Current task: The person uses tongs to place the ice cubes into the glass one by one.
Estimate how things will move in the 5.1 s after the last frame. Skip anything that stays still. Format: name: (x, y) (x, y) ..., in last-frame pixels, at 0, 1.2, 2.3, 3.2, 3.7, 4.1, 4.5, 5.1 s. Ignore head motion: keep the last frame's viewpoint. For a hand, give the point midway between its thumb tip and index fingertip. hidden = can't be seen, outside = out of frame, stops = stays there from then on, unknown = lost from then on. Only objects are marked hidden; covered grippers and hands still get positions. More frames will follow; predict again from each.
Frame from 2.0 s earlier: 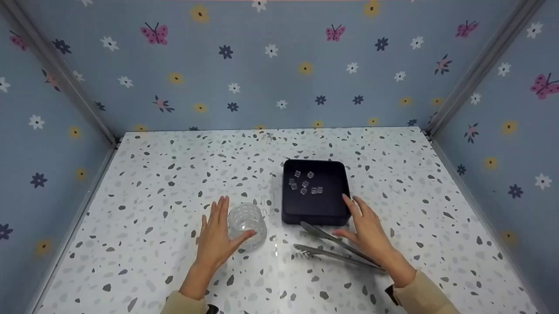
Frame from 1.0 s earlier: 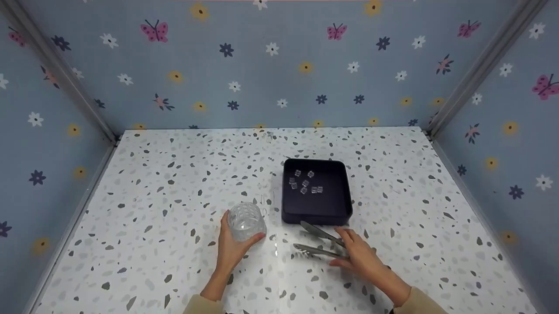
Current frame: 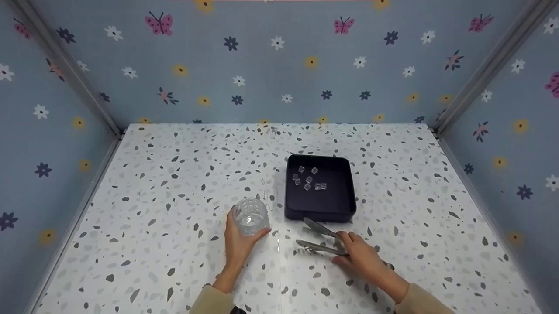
clear textured glass: (251, 218) (259, 222) (273, 229) (284, 233) stops
metal tongs: (343, 245) (348, 240) (356, 212) (357, 200) (357, 200) (355, 198) stops
left hand: (246, 213) (255, 218) (269, 225) (279, 228) stops
right hand: (327, 243) (333, 235) (343, 204) (343, 193) (341, 190) stops

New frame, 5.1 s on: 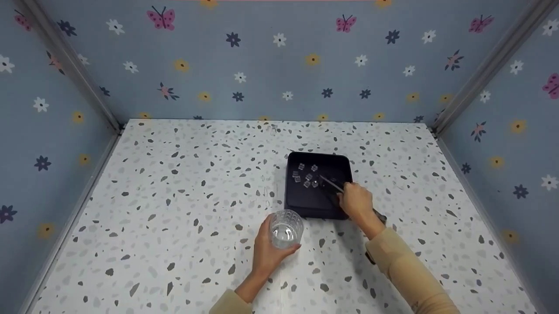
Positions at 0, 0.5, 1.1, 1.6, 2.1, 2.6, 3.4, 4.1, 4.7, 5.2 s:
metal tongs: (352, 198) (352, 198) (354, 199) (357, 201) (353, 203) (348, 217) (338, 233) (335, 234) (338, 227) (341, 219)
clear ice cube: hidden hidden hidden (324, 183) (315, 188) (305, 194) (288, 213) hidden hidden hidden
right hand: (337, 189) (337, 189) (337, 189) (339, 191) (334, 196) (328, 206) (316, 221) (313, 222) (320, 213) (324, 206)

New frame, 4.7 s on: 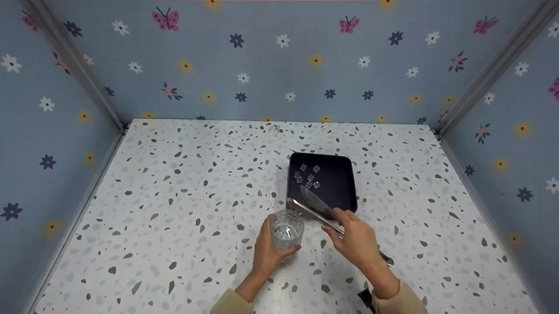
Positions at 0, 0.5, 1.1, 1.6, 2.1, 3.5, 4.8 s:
metal tongs: (340, 228) (342, 220) (345, 211) (346, 205) stops
right hand: (322, 214) (326, 207) (329, 198) (331, 193) stops

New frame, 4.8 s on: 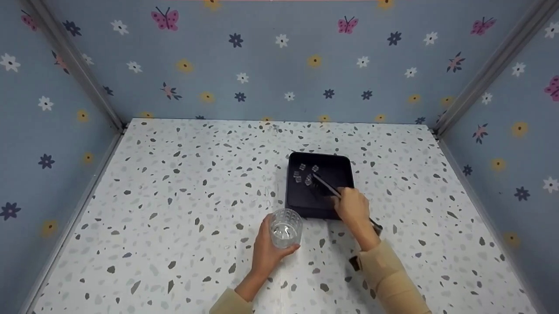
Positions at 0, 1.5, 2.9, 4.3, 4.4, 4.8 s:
metal tongs: (345, 201) (343, 224) (337, 232) (348, 210) (348, 209) (346, 205)
right hand: (329, 191) (321, 214) (315, 220) (329, 198) (330, 197) (328, 193)

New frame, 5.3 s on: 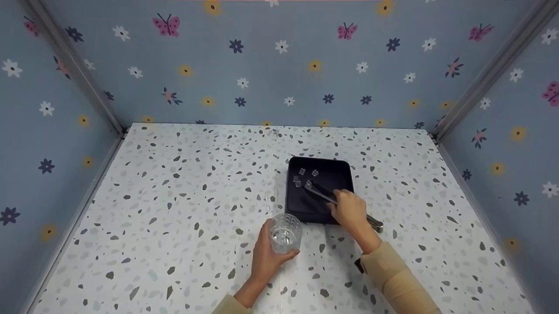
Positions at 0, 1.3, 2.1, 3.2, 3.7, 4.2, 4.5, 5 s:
metal tongs: (343, 205) (337, 201) (338, 202) (340, 203) (340, 206) (340, 218) (340, 227) (339, 240)
clear ice cube: (307, 186) hidden hidden hidden hidden (292, 202) (289, 209) (286, 223)
right hand: (325, 196) (321, 192) (322, 192) (322, 193) (321, 196) (319, 208) (318, 219) (316, 232)

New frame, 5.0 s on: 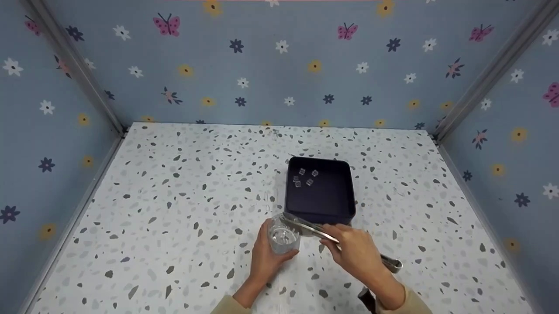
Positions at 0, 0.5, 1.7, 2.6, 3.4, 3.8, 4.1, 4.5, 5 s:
metal tongs: (338, 240) (339, 238) (347, 218) (343, 206) (339, 200) (337, 198) stops
right hand: (315, 232) (314, 228) (327, 203) (327, 193) (323, 189) (322, 188) stops

